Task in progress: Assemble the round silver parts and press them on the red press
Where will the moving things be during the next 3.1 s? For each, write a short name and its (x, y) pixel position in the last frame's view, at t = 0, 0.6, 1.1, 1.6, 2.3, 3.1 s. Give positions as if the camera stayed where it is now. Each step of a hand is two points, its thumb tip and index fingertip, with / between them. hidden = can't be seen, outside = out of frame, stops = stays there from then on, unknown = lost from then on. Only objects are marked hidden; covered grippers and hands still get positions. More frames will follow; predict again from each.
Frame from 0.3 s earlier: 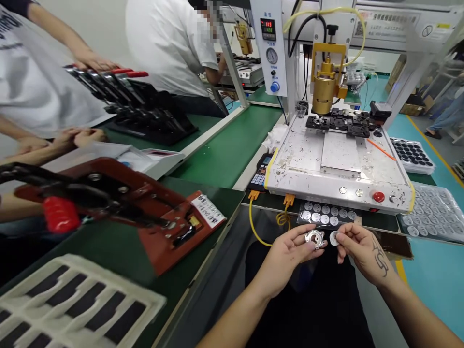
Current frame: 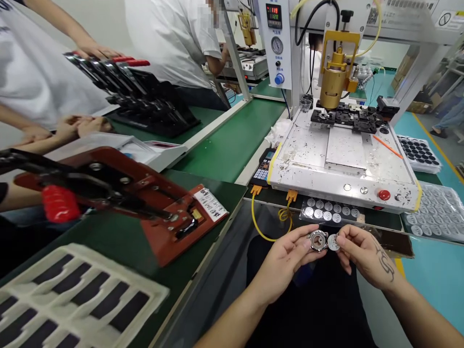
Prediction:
round silver watch case: (318, 240) (312, 235) (312, 236) (305, 220) (248, 183) (202, 154)
small silver disc: (334, 242) (313, 239) (312, 239) (306, 223) (247, 185) (205, 154)
left hand: (199, 244)/(205, 231) (203, 250)/(208, 233) (209, 256)/(211, 238) (193, 249)/(187, 220) (74, 237)/(82, 232) (8, 231)/(12, 240)
right hand: (223, 240)/(226, 251) (210, 245)/(216, 255) (210, 246)/(216, 256) (197, 241)/(200, 243) (155, 243)/(139, 231) (100, 225)/(93, 216)

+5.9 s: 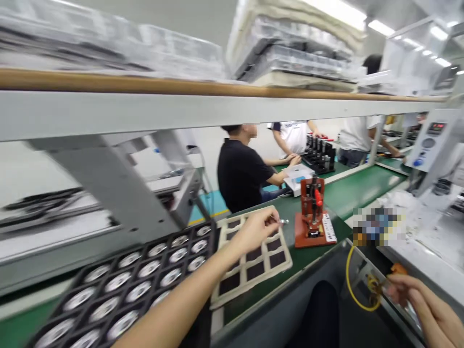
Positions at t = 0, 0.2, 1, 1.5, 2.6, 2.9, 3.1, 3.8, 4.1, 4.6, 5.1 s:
round silver watch case: (281, 221) outside hidden hidden hidden hidden hidden hidden hidden hidden hidden
left hand: (166, 226)/(164, 228) (226, 251)/(234, 259) (345, 232)/(347, 218) (351, 224)/(350, 214) (318, 294)/(325, 276) outside/(352, 342) outside outside outside/(337, 337) (329, 329)/(331, 328) (329, 331)/(333, 327)

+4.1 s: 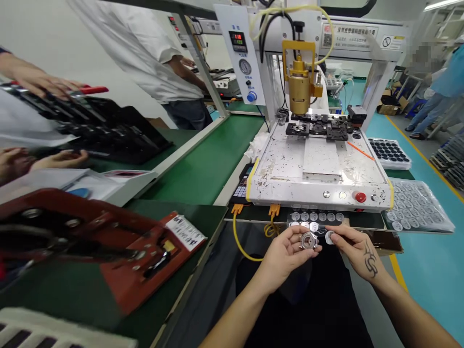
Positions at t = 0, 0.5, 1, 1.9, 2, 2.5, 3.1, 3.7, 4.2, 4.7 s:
round silver watch case: (308, 241) (288, 233) (289, 228) (289, 229) (290, 229) (288, 228) (282, 219) (271, 218) (242, 204) (218, 195)
small silver disc: (330, 237) (300, 233) (281, 234) (280, 236) (281, 237) (281, 233) (279, 225) (266, 225) (239, 210) (217, 196)
red-handled press lever: (42, 226) (42, 226) (42, 226) (42, 226) (42, 226) (42, 226) (42, 226) (42, 226) (42, 226) (154, 147)
left hand: (203, 256)/(194, 238) (180, 253)/(187, 240) (178, 260)/(186, 242) (183, 263)/(191, 244) (182, 262)/(191, 244) (187, 267)/(190, 247) (180, 260)/(176, 250) (172, 264)/(172, 264) (133, 276)/(134, 265) outside
right hand: (217, 238)/(211, 234) (206, 247)/(210, 254) (192, 254)/(198, 263) (189, 259)/(198, 268) (189, 259)/(198, 268) (189, 259)/(200, 267) (180, 253)/(185, 253) (171, 262)/(177, 260) (163, 268)/(142, 259) (115, 269)/(86, 266)

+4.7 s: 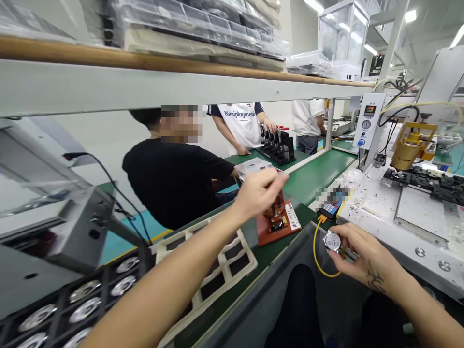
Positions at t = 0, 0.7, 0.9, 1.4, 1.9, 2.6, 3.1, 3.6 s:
round silver watch case: (277, 223) (267, 212) (266, 210) (217, 208) (211, 206) (194, 204) (177, 244) hidden
round silver watch case: (332, 241) (278, 209) (274, 206) (249, 204) (197, 204) stops
small silver disc: (332, 241) (282, 210) (279, 207) hidden hidden hidden hidden hidden
red-handled press lever: (270, 184) (251, 150) (251, 150) (251, 150) (251, 168) (253, 222) stops
left hand: (172, 177)/(159, 193) (165, 231)/(161, 231) (166, 232)/(163, 229) (111, 237)/(109, 232) (102, 252)/(101, 240) (75, 275)/(83, 255) outside (102, 306)/(97, 313)
right hand: (221, 251)/(213, 237) (184, 232)/(183, 223) (177, 228)/(177, 222) (164, 234)/(164, 228) unknown

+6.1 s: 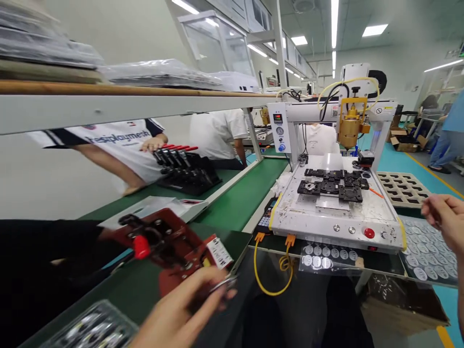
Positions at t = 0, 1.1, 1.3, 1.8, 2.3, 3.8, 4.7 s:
round silver watch case: (310, 187) (310, 187) (316, 186) (305, 167) (275, 188) (340, 279) (297, 270)
round silver watch case: hidden (338, 203) (353, 201) (314, 181) (308, 182) (298, 169) (298, 169)
small silver disc: hidden hidden hidden hidden hidden (353, 274) (293, 266)
right hand: (307, 202)/(305, 210) (216, 214)/(218, 206) (226, 210)/(229, 202) (197, 194)/(200, 190) (195, 190)/(197, 188) (233, 275)/(230, 276) (208, 281)/(216, 294)

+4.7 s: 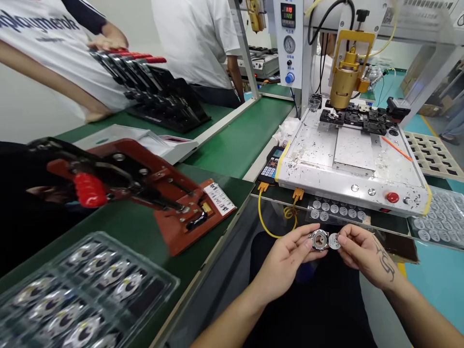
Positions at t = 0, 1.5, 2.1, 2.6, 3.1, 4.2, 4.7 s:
round silver watch case: hidden hidden hidden (188, 169) (188, 169) hidden outside
round silver watch case: (320, 240) (311, 231) (288, 216) (248, 163) (210, 155) (165, 152) (165, 152)
small silver disc: (334, 241) (311, 232) (288, 215) (248, 162) (215, 154) hidden hidden
red-handled press lever: (90, 190) (90, 190) (90, 190) (198, 137) (172, 68) (172, 68) hidden
left hand: (202, 243)/(207, 229) (199, 250)/(200, 224) (185, 247)/(182, 248) (17, 187)/outside (2, 209)/(11, 219) unknown
right hand: (223, 239)/(226, 250) (205, 247)/(200, 243) (189, 254)/(174, 239) (146, 222)/(140, 206) (110, 219)/(105, 210) outside/(32, 157) unknown

